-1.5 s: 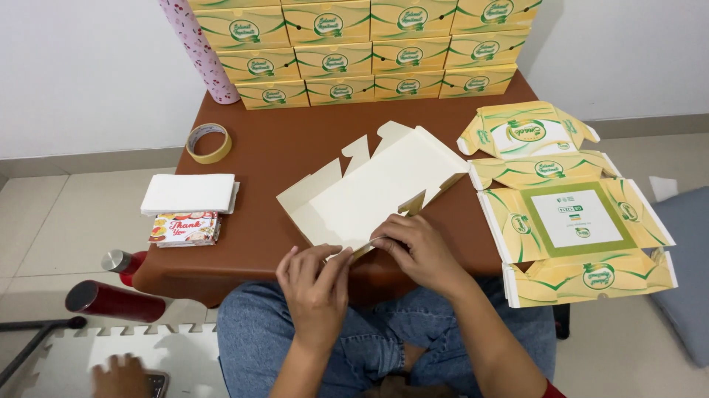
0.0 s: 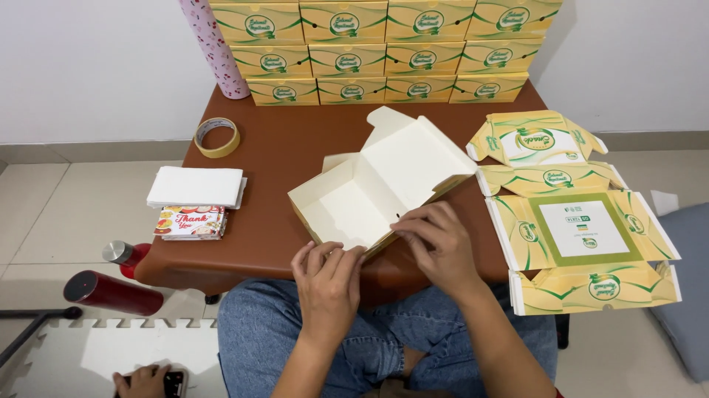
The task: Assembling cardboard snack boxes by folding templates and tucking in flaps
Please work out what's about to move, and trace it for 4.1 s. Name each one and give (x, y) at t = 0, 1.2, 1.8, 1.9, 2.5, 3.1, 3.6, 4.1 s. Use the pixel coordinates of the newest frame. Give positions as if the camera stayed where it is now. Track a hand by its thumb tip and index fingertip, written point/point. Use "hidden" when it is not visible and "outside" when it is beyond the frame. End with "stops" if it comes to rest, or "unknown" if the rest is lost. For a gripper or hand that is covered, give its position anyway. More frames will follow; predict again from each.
yellow cardboard snack box: (379, 186) (375, 204) (376, 201) (376, 200) (376, 191) (385, 190) (367, 188) (378, 183)
left hand: (359, 257)/(360, 248) (345, 283)/(364, 253) (349, 245)/(349, 243) (350, 246)/(350, 244) (372, 260)/(378, 246) (433, 306)/(425, 253) (369, 265)/(359, 232) (356, 246)/(347, 215)
right hand: (401, 233)/(394, 229) (400, 283)/(394, 276) (397, 275)/(399, 277) (396, 274)/(399, 278) (384, 268)/(388, 268) (463, 248)/(448, 238) (425, 247)/(431, 201) (402, 247)/(407, 207)

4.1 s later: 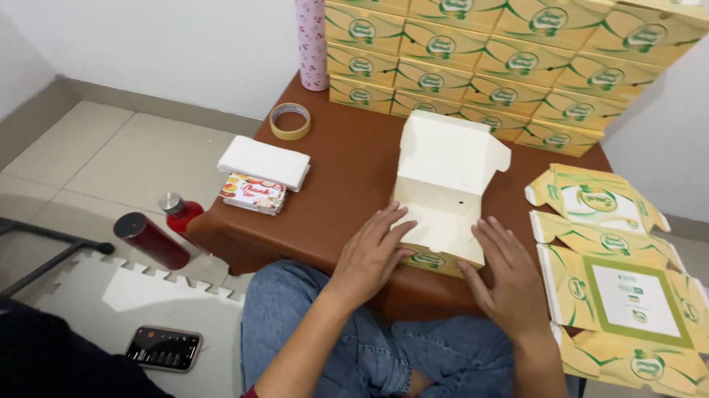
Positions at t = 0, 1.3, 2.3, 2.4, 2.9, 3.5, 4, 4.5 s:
yellow cardboard snack box: (443, 197) (443, 188) (443, 188) (443, 188) (443, 188) (447, 195) (458, 220) (458, 224)
white folded paper napkin: (264, 163) (263, 154) (418, 195) (439, 202) (435, 215) (409, 213) stops
left hand: (415, 252)/(415, 220) (280, 181)/(286, 168) (379, 190)/(378, 159) (395, 194)/(398, 162) (399, 208)/(413, 203) (401, 134)/(402, 117) (403, 195)/(407, 164) (400, 203)/(409, 161)
right hand: (457, 264)/(472, 227) (308, 173)/(298, 175) (479, 198)/(460, 193) (486, 213)/(476, 205) (456, 213)/(451, 219) (504, 150)/(511, 138) (512, 215)/(520, 188) (515, 218)/(516, 183)

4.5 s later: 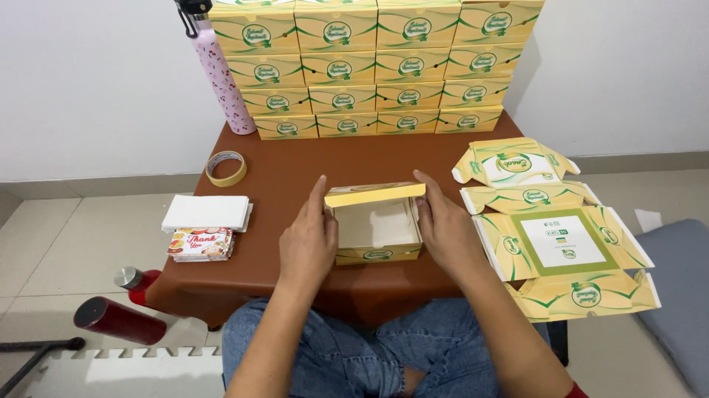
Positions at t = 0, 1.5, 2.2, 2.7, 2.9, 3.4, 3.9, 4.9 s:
yellow cardboard snack box: (377, 221) (361, 226) (354, 216) (351, 213) (347, 216) (343, 213) (345, 213) (395, 222)
left hand: (326, 217)/(323, 177) (352, 263)/(337, 245) (381, 260)/(381, 250) (366, 257)/(367, 252) (365, 258)/(367, 256) (365, 258)/(365, 256) (367, 262)/(364, 251) (347, 269)/(339, 228)
right hand: (424, 203)/(418, 173) (399, 237)/(406, 211) (394, 238)/(394, 223) (401, 236)/(390, 235) (391, 244)/(385, 244) (395, 234)/(378, 228) (385, 248)/(367, 242) (392, 250)/(389, 241)

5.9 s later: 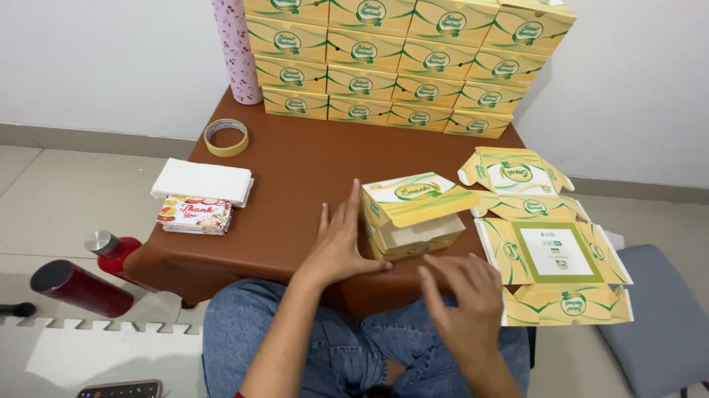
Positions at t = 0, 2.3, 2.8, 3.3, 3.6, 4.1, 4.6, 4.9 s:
yellow cardboard snack box: (414, 214) (404, 236) (352, 31) outside outside outside stops
left hand: (385, 270)/(353, 181) (365, 240)/(358, 213) (316, 69)/(289, 8) outside outside (320, 110)/(316, 85) (398, 272)/(395, 251) (406, 261)/(407, 239)

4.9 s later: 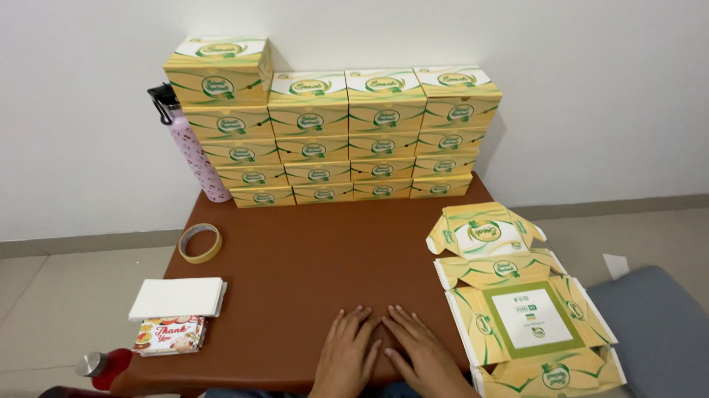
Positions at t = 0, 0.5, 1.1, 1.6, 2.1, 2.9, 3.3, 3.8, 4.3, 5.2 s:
flat yellow snack box template: (521, 304) (521, 304) (521, 289) (526, 291) (549, 290) (699, 219) (439, 279) (359, 280) (361, 274) (363, 289)
left hand: (378, 343)/(376, 318) (479, 373)/(476, 339) (488, 353)/(483, 329) (489, 330)/(488, 330) (500, 313)/(513, 296) (374, 357)/(383, 337) outside/(373, 347) (330, 373)/(332, 368) (321, 335)/(306, 324) (335, 396)/(335, 337)
right hand: (389, 353)/(388, 321) (504, 367)/(512, 333) (510, 353)/(515, 323) (512, 357)/(508, 334) (599, 335)/(582, 307) outside (487, 335)/(493, 317) outside/(405, 383) (323, 390)/(329, 336) outside/(403, 327)

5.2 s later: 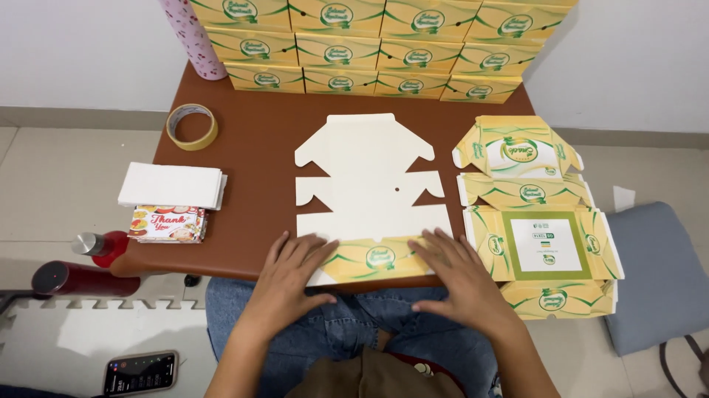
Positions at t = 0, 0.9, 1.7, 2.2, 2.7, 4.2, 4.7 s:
flat yellow snack box template: (369, 201) (367, 215) (364, 215) (349, 223) (351, 218) (355, 214) (315, 217)
left hand: (331, 301)/(335, 247) (309, 227)/(289, 211) (325, 256)/(303, 218) (323, 232)/(300, 205) (351, 235)/(331, 200) (295, 245)/(301, 236) (297, 251)/(282, 216)
right hand: (409, 311)/(408, 244) (418, 237)/(428, 208) (375, 220)/(385, 192) (373, 280)/(387, 253) (381, 262)/(405, 223) (434, 238)/(444, 228) (317, 268)/(320, 223)

